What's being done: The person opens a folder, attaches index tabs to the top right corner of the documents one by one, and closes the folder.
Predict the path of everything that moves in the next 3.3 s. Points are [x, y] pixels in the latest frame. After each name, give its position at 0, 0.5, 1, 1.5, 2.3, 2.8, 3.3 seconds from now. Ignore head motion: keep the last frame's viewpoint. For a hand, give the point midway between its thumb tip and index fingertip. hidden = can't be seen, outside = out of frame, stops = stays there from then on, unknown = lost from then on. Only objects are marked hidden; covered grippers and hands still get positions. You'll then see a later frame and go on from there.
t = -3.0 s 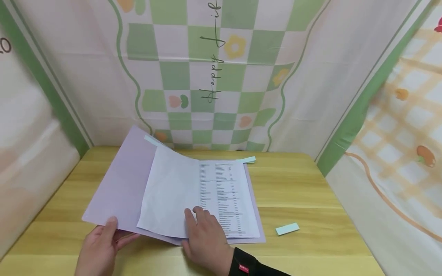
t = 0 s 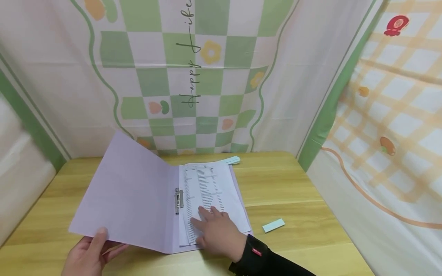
purple folder: [152, 201] [160, 200] [181, 199] [209, 196] [208, 201] [209, 202] hidden
left hand: [116, 225] [138, 221] [184, 224] [209, 233] [198, 214] [196, 195] unknown
right hand: [201, 232] [206, 233] [251, 206] [268, 203] [221, 226] [208, 238] unknown

